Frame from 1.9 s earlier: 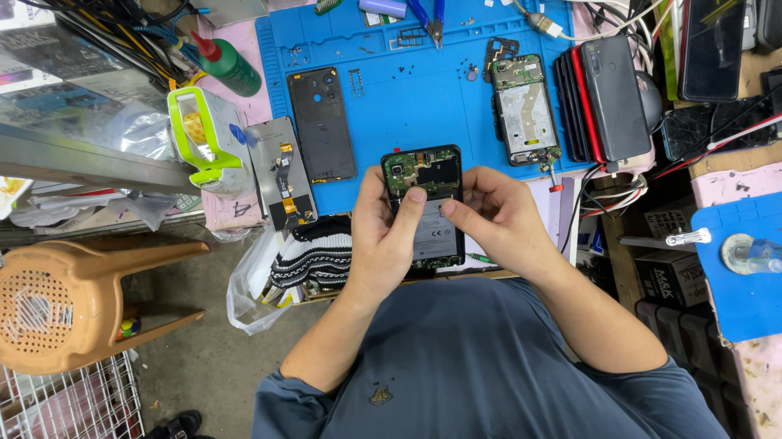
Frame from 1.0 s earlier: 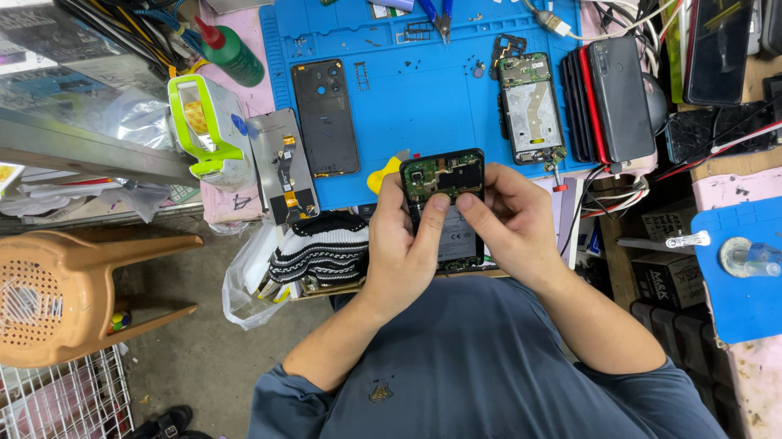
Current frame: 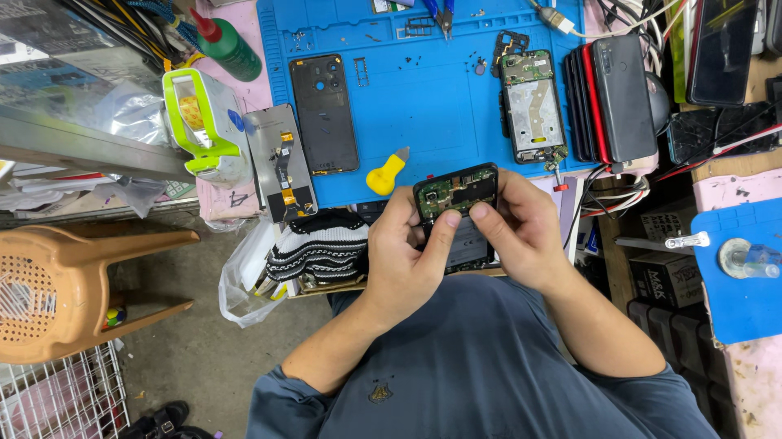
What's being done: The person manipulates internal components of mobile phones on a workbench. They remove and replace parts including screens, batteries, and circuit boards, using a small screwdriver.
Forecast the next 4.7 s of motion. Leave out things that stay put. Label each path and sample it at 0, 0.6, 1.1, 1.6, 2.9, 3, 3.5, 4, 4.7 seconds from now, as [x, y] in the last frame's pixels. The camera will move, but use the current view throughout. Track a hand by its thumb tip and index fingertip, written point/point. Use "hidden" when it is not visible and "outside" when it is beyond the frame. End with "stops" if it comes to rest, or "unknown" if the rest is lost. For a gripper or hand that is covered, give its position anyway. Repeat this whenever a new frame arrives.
black Tecno phone with open back: [459, 217] [461, 221] [456, 220] [462, 216] [432, 213] [425, 203] [419, 200] [418, 197] [413, 200]
left hand: [454, 213]/[446, 195] [458, 218]/[446, 190] [451, 206]/[445, 191] [456, 218]/[448, 186] [396, 178]/[407, 169] [390, 169]/[403, 164] [400, 163]/[407, 162] [408, 161]/[409, 154] [409, 166]/[407, 162]
right hand: [477, 210]/[469, 188] [475, 213]/[472, 197] [468, 196]/[465, 192] [471, 188]/[464, 181] [450, 245]/[433, 204] [443, 240]/[428, 203] [445, 194]/[440, 197] [444, 191]/[444, 199] [439, 195]/[439, 203]

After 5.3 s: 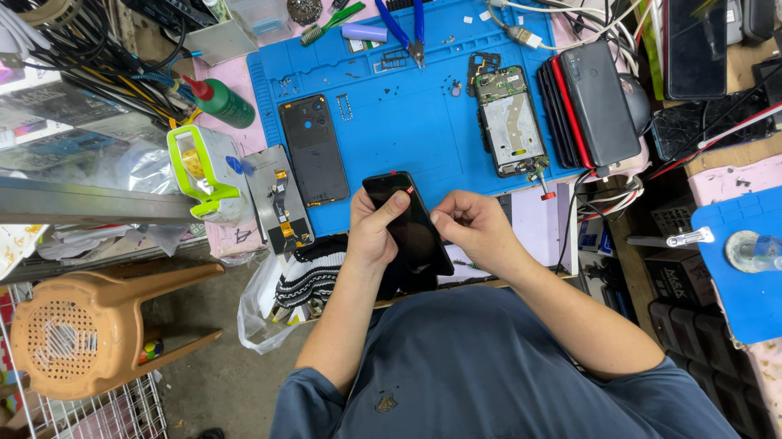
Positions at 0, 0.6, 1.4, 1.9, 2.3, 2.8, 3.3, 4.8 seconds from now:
black Tecno phone with open back: [409, 224] [409, 224] [408, 222] [407, 224] [411, 213] [424, 192] [430, 169] [412, 147]
left hand: [403, 194]/[401, 189] [403, 193]/[401, 187] [403, 192]/[400, 185] [403, 192]/[400, 185] [413, 183]/[409, 173] [435, 168]/[427, 153] [396, 144]/[408, 130] [401, 165]/[369, 128]
right hand: [434, 217]/[435, 225] [435, 216]/[436, 223] [434, 213]/[435, 221] [434, 213]/[435, 221] [445, 205]/[436, 205] [445, 212]/[436, 203] [448, 192]/[440, 186] [431, 165]/[426, 152]

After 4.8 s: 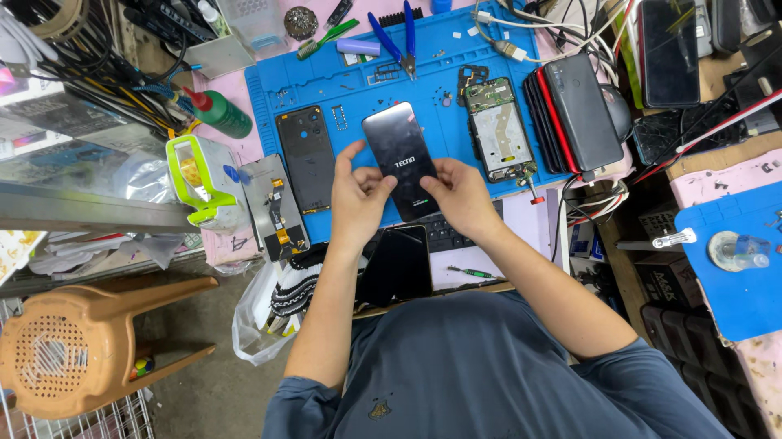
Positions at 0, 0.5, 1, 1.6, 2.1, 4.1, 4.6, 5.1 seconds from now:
left hand: [394, 179]/[363, 145] [393, 183]/[365, 151] [394, 182]/[372, 154] [391, 184]/[368, 149] [388, 188]/[368, 160] unknown
right hand: [423, 179]/[418, 167] [422, 188]/[426, 176] [421, 189]/[429, 174] [421, 192]/[427, 163] [420, 197]/[424, 169] [463, 280]/[467, 279] [482, 262]/[464, 247] [474, 258]/[466, 249]

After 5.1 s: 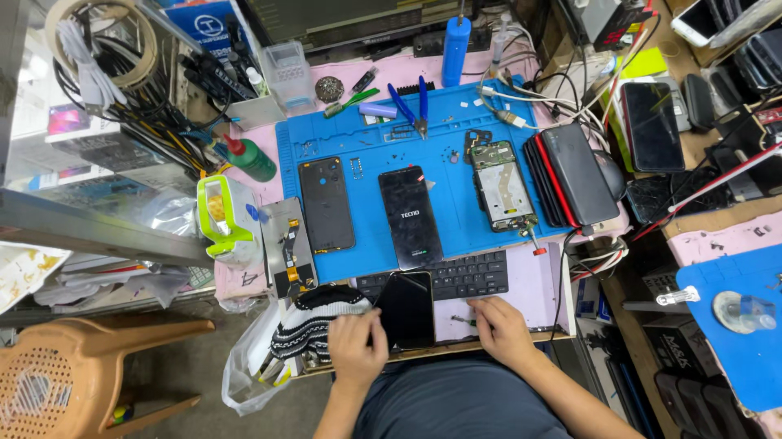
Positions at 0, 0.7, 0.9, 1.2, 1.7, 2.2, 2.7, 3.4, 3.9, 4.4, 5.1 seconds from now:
phone chassis with silver plate and green circuit board: [502, 185] [502, 185] [502, 185] [502, 185] [502, 184] [502, 185] [505, 185] [513, 175] [500, 228] [471, 222] [475, 232]
left hand: [378, 321]/[379, 312] [375, 319]/[373, 304] [374, 318]/[372, 302] [372, 321]/[370, 305] [371, 322]/[369, 306] [372, 322]/[370, 307] [371, 321]/[369, 307] [413, 304]/[411, 285] [485, 261]/[489, 236] [465, 260]/[465, 229] [466, 273]/[468, 240]
right hand: [479, 311]/[471, 302] [478, 316]/[471, 306] [510, 291]/[501, 279] [537, 240]/[527, 222] [519, 233]/[519, 224] [519, 238]/[519, 223] [527, 230]/[518, 218] [547, 184]/[538, 176] [532, 274]/[521, 270] [518, 278]/[528, 251] [498, 293]/[504, 276]

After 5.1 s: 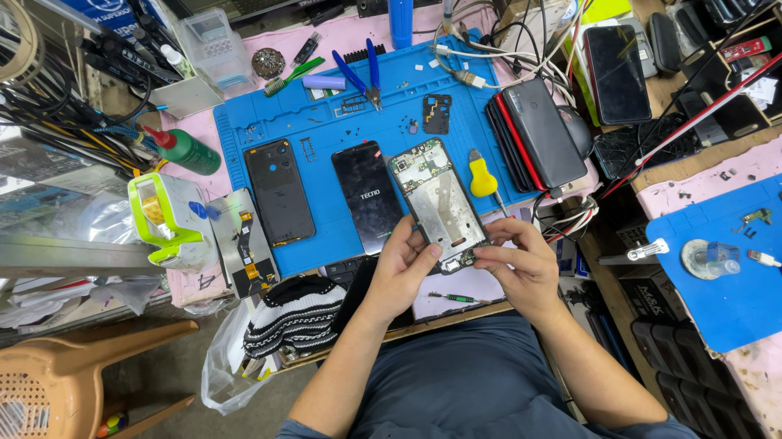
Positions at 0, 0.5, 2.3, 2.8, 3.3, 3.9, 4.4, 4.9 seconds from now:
phone chassis with silver plate and green circuit board: [439, 205] [442, 208] [419, 229] [418, 236] [422, 242] [399, 235] [424, 266] [418, 281]
phone screen in bubble-wrap sleeve: hidden hidden hidden hidden outside [529, 191] [490, 250] [483, 268]
left hand: [437, 247]/[436, 211] [450, 259]/[438, 213] [434, 291]/[415, 234] [432, 299]/[412, 239] [434, 307]/[415, 244] [409, 295]/[411, 260] [432, 330]/[448, 309] [430, 345]/[444, 326]

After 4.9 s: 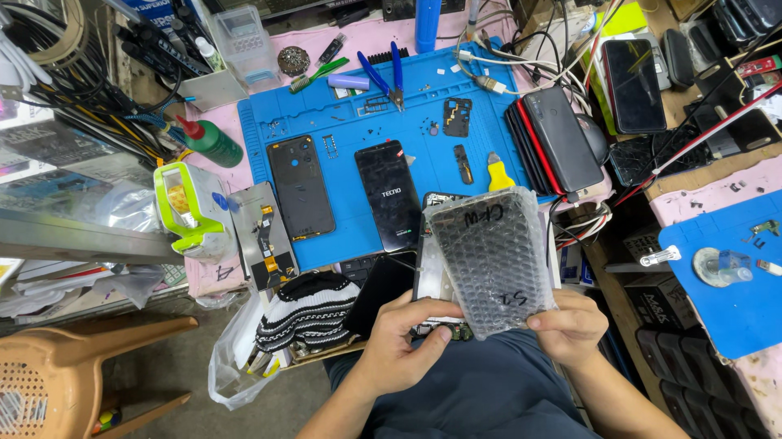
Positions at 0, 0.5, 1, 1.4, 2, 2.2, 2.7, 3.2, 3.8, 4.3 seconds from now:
phone chassis with silver plate and green circuit board: [436, 267] [433, 266] [441, 256] [433, 263] [433, 269] [432, 269] [431, 268] [444, 269] [444, 274] [423, 230]
phone screen in bubble-wrap sleeve: [495, 262] [497, 263] [512, 241] [495, 255] [487, 252] [488, 253] [481, 263] [495, 258] [488, 285] [513, 278]
left hand: [445, 330]/[459, 312] [440, 331]/[455, 310] [445, 327]/[447, 280] [448, 328]/[459, 314] [463, 334]/[460, 319] [458, 334]/[455, 326] [458, 335]/[451, 321] [460, 310]/[455, 321] [456, 315]/[445, 323] [424, 298]/[398, 250]
right hand: [532, 312]/[534, 320] [531, 315]/[534, 321] [531, 309]/[541, 313] [523, 314]/[529, 319] [515, 325]/[522, 318] [507, 331]/[516, 314] [504, 333]/[504, 317] [506, 291]/[518, 284] [502, 333]/[464, 273] [505, 318]/[504, 237]

